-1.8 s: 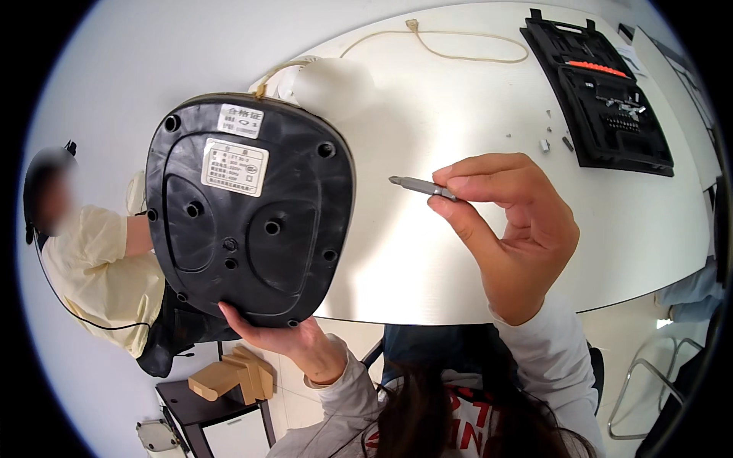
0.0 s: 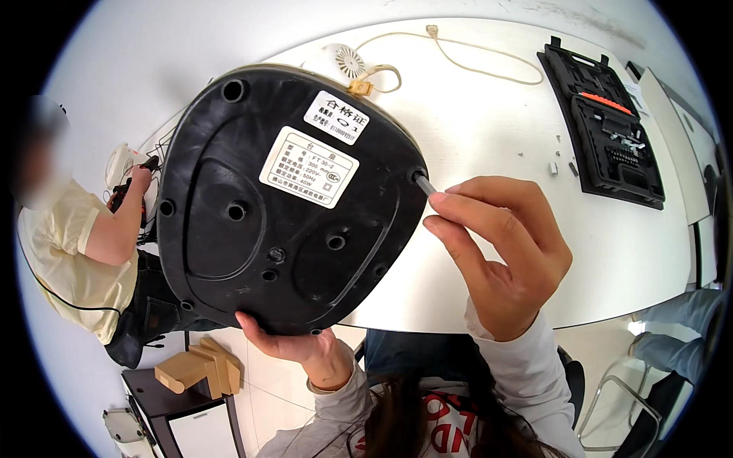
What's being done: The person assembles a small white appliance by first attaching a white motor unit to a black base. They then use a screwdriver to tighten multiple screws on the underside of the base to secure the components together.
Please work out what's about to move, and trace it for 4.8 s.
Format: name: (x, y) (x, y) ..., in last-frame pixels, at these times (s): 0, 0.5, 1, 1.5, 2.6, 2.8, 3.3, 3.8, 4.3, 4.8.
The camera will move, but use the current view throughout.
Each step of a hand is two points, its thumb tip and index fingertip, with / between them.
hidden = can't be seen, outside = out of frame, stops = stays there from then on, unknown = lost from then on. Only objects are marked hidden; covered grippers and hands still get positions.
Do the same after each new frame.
white fan base with black underside: (286, 200) (284, 202) (290, 199) (292, 200) (308, 196) (309, 199) (310, 151) (370, 143) (400, 150) (405, 194)
metal screwdriver bit: (426, 187) (421, 185) (436, 183) (430, 182) (472, 192) (491, 193) (498, 190) (487, 186) (481, 170) (572, 169)
left hand: (236, 316)/(239, 278) (236, 316)/(236, 279) (240, 316)/(242, 279) (240, 317)/(241, 279) (252, 315)/(251, 276) (257, 316)/(260, 274) (266, 189)/(273, 155) (332, 176)/(308, 145) (376, 182)/(334, 153) (386, 245)/(352, 215)
right hand: (442, 216)/(448, 195) (439, 217)/(446, 193) (447, 209)/(456, 186) (447, 216)/(450, 199) (481, 210)/(502, 195) (511, 198)/(526, 174) (505, 154)/(482, 152) (488, 150)/(476, 156) (485, 154)/(479, 150) (581, 157)/(566, 124)

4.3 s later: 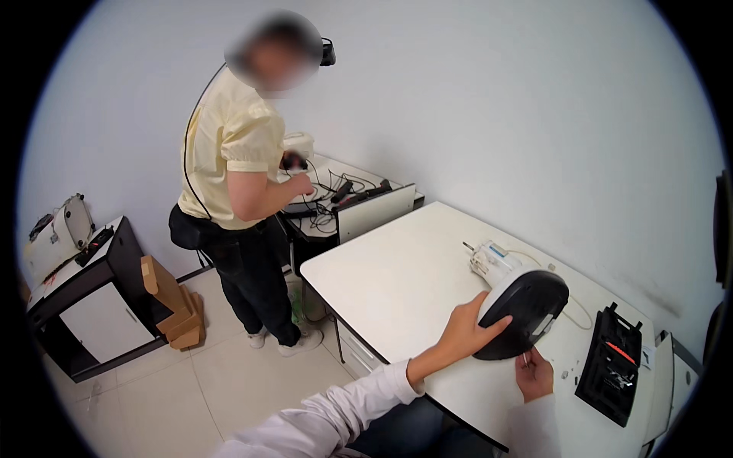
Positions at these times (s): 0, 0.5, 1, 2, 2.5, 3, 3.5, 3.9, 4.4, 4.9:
white fan base with black underside: (522, 313) (504, 335) (494, 336) (431, 311) (435, 317) (436, 323) (440, 328) (437, 324) (434, 320) (427, 315)
metal screwdriver bit: (526, 358) (576, 360) (549, 336) (486, 277) (478, 263) (482, 266) (484, 269) (485, 269) (485, 267) (472, 265)
left hand: (509, 318)/(495, 298) (481, 351)/(471, 330) (462, 360)/(457, 347) (378, 342)/(397, 329) (382, 353)/(400, 338) (385, 359)/(402, 342) (386, 363)/(400, 347) unknown
right hand: (534, 351)/(532, 347) (582, 354)/(584, 339) (561, 350)/(567, 344) (489, 287)/(500, 284) (480, 273)/(487, 272) (484, 273)/(491, 271) (486, 277)/(493, 275) (486, 274)/(497, 274) (491, 276)/(497, 265) (476, 279)/(484, 271)

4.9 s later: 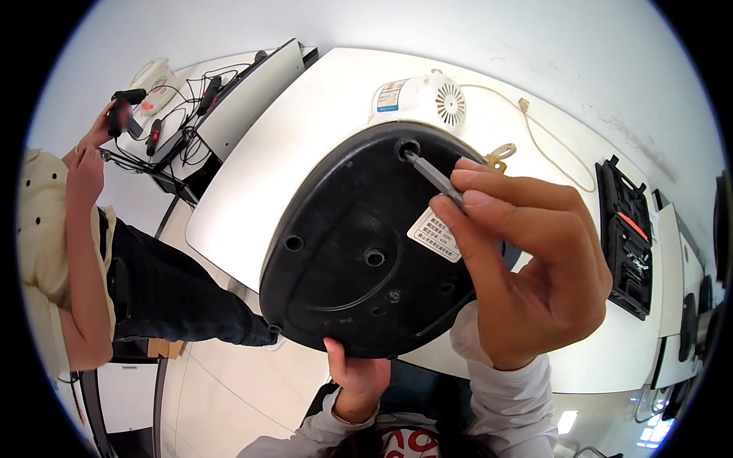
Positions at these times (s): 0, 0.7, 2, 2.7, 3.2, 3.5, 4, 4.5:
white fan base with black underside: (369, 240) (387, 245) (389, 245) (405, 247) (402, 248) (398, 246) stops
metal screwdriver bit: (435, 179) (449, 169) (441, 168) (478, 170) (472, 172) (474, 168) (464, 164) (447, 160)
left hand: (320, 342)/(334, 296) (331, 343)/(342, 295) (338, 345)/(347, 297) (352, 344)/(349, 299) (341, 344)/(348, 298) unknown
right hand: (453, 208)/(482, 203) (466, 197)/(480, 190) (458, 191)/(474, 179) (483, 184)/(503, 172) (467, 193)/(492, 172) (461, 180)/(498, 167) (458, 177)/(484, 167) (457, 176)/(468, 159)

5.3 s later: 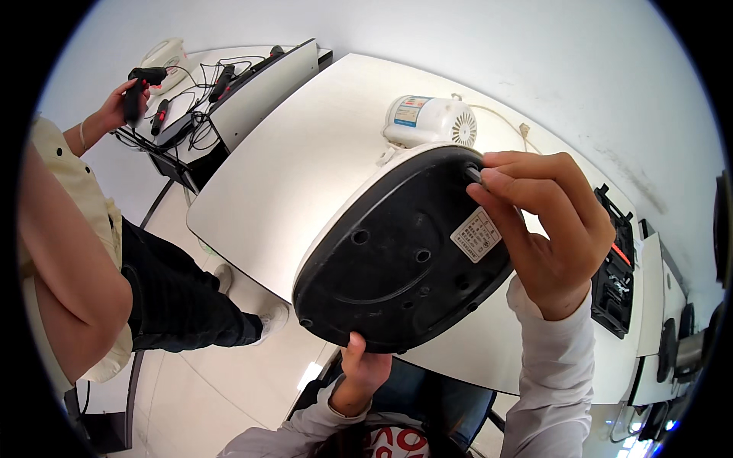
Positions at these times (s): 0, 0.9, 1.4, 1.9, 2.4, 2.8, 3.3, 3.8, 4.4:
white fan base with black underside: (401, 248) (440, 257) (454, 266) (461, 266) stops
metal screwdriver bit: (475, 175) (529, 197) (542, 213) (546, 217) (550, 221) (544, 216) (549, 219) (551, 219) (545, 215)
left hand: (351, 335)/(351, 292) (391, 338)/(368, 291) (419, 340)/(391, 293) (428, 340)/(396, 296) (428, 338)/(396, 294) (430, 339)/(398, 293) (434, 336)/(403, 295) (436, 337)/(406, 297) (434, 336)/(400, 294)
right hand: (485, 190)/(500, 183) (536, 204)/(529, 233) (550, 206)/(545, 235) (544, 218)/(551, 231) (555, 209)/(545, 243) (547, 219)/(550, 244) (553, 219)/(552, 241) (549, 229)/(557, 235) (554, 217)/(543, 240)

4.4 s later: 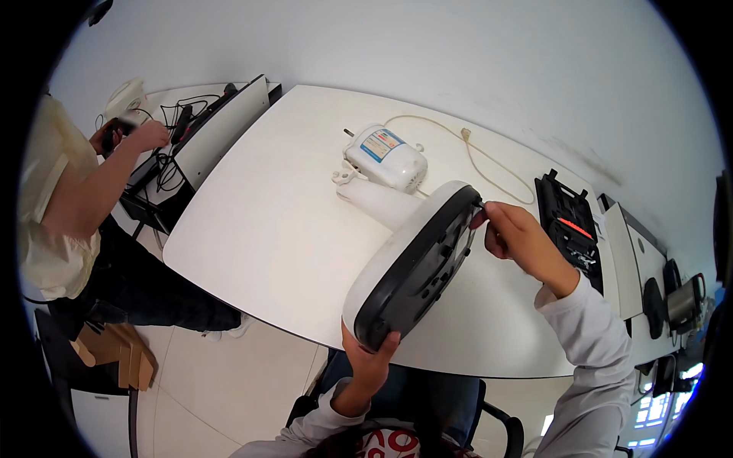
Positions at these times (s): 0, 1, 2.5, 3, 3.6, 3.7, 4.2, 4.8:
white fan base with black underside: (415, 266) (416, 267) (403, 261) (399, 264) (396, 259) (396, 259) (391, 258) (386, 256)
left hand: (398, 332)/(362, 299) (398, 331)/(365, 300) (376, 320)/(346, 286) (376, 323)/(345, 288) (370, 321)/(339, 289) (370, 321)/(338, 287) (365, 322)/(333, 287) (359, 321)/(329, 289)
right hand: (488, 206)/(484, 229) (496, 198)/(479, 229) (482, 204)/(484, 224) (472, 206)/(478, 226) (481, 213)/(484, 222) (484, 209)/(484, 227) (474, 213)/(480, 215) (476, 207)/(478, 228)

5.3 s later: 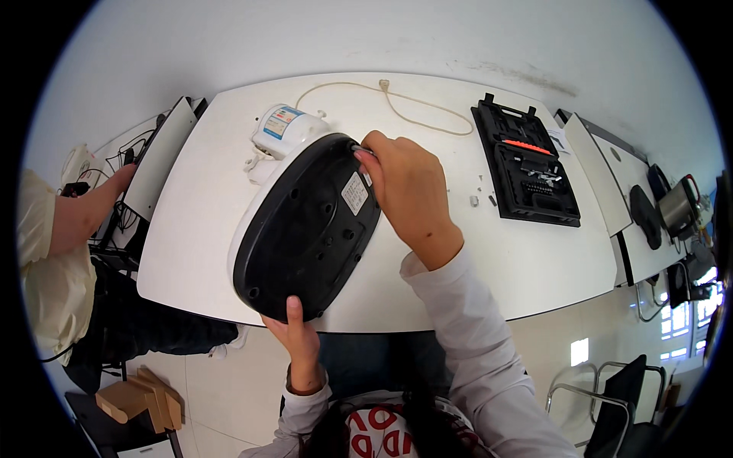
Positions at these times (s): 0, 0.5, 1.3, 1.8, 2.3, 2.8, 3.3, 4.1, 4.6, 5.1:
metal screwdriver bit: (362, 150) (364, 148) (367, 151) (348, 149) (347, 146) (362, 146) (367, 146) (364, 142) (373, 149) (360, 138)
left hand: (290, 297)/(263, 273) (295, 296)/(267, 273) (292, 300)/(268, 275) (283, 307)/(256, 278) (284, 308)/(259, 280) (298, 305)/(262, 281) (313, 308)/(266, 283) (319, 312)/(272, 286) (316, 310)/(266, 285) (309, 310)/(268, 284)
right hand: (361, 152)/(375, 160) (367, 152)/(385, 168) (368, 153)/(382, 160) (349, 153)/(367, 161) (356, 151)/(375, 170) (369, 156)/(374, 168) (369, 153)/(376, 158) (390, 155)/(383, 141) (374, 144)/(356, 163) (382, 149)/(384, 142)

